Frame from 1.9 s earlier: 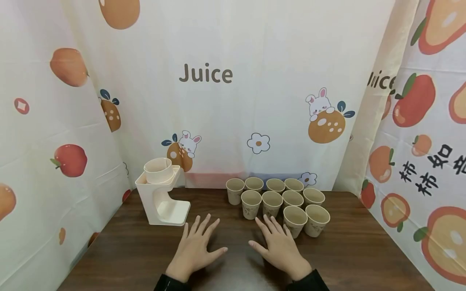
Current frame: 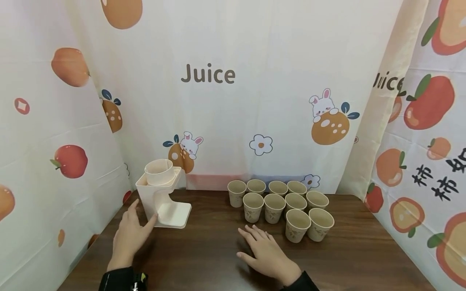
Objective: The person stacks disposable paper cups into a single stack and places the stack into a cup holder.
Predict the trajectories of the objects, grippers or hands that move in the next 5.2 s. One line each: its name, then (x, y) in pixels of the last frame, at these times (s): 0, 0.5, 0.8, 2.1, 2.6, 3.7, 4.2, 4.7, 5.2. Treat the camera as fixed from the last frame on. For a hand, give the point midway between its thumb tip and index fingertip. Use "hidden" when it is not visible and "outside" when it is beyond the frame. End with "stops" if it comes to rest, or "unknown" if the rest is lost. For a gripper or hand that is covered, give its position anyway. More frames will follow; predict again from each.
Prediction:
white plastic cup holder: (162, 195) (162, 194) (161, 194) (164, 197) (167, 200) (180, 209) (184, 214) stops
left hand: (144, 208) (144, 199) (145, 197) (148, 201) (152, 205) (166, 216) (170, 222) (167, 228) (159, 232)

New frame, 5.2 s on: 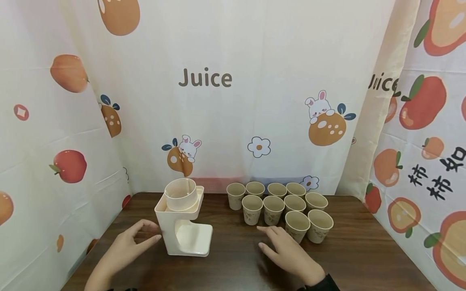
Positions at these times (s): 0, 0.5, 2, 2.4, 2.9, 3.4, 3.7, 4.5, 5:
brown paper cup: (296, 226) (296, 226) (294, 227) (294, 227) (292, 229) (285, 233) (278, 237) (259, 247) (252, 251)
left hand: (157, 235) (172, 240) (233, 248) (243, 247) (249, 248) (254, 246) (256, 245) (259, 246) (259, 251)
right hand: (259, 238) (270, 226) (286, 221) (286, 221) (284, 223) (276, 229) (270, 233) (251, 246) (243, 254)

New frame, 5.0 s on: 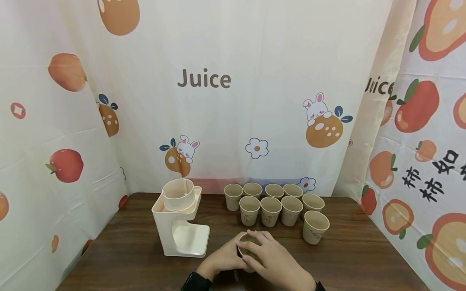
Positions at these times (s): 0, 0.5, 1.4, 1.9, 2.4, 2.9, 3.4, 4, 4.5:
brown paper cup: (315, 227) (315, 227) (315, 227) (315, 227) (310, 227) (309, 229) (307, 233) (296, 231) (283, 225)
right hand: (241, 254) (240, 254) (273, 226) (302, 215) (306, 216) (306, 219) (300, 224) (293, 221) (283, 216)

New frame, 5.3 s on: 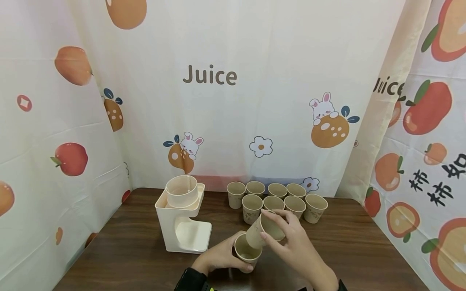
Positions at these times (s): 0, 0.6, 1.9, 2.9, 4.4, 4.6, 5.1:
brown paper cup: (264, 231) (253, 240) (247, 248) stops
right hand: (263, 225) (246, 239) (239, 249) (250, 234) (245, 203) stops

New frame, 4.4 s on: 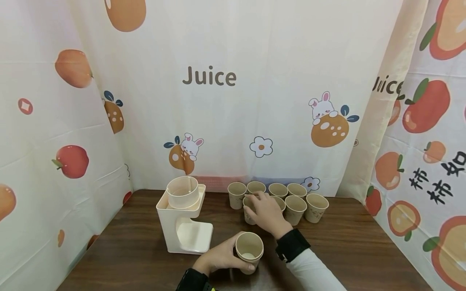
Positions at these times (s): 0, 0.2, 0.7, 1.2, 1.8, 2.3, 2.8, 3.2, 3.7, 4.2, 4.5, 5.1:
brown paper cup: (251, 210) (251, 210) (250, 210) (251, 213) (251, 214) (251, 216) (251, 216) (254, 213) (259, 212) (258, 218) (255, 225) (249, 236)
right hand: (246, 203) (244, 203) (243, 204) (243, 208) (243, 210) (243, 212) (243, 213) (248, 210) (251, 209) (250, 218) (246, 225) (240, 238)

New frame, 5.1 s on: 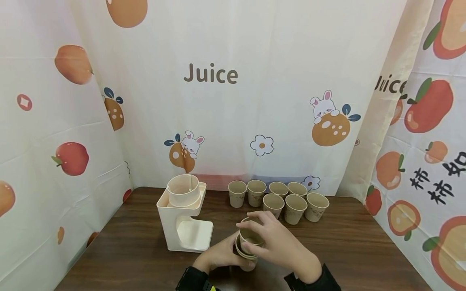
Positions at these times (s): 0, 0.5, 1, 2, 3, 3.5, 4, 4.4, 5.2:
brown paper cup: (251, 235) (249, 243) stops
brown paper cup: (273, 206) (273, 206) (273, 206) (273, 206) (273, 206) (273, 206) (271, 209) (271, 210) (270, 219)
right hand: (241, 237) (239, 246) (237, 250) (241, 242) (261, 211) (266, 201) (265, 199) (264, 200) (263, 212)

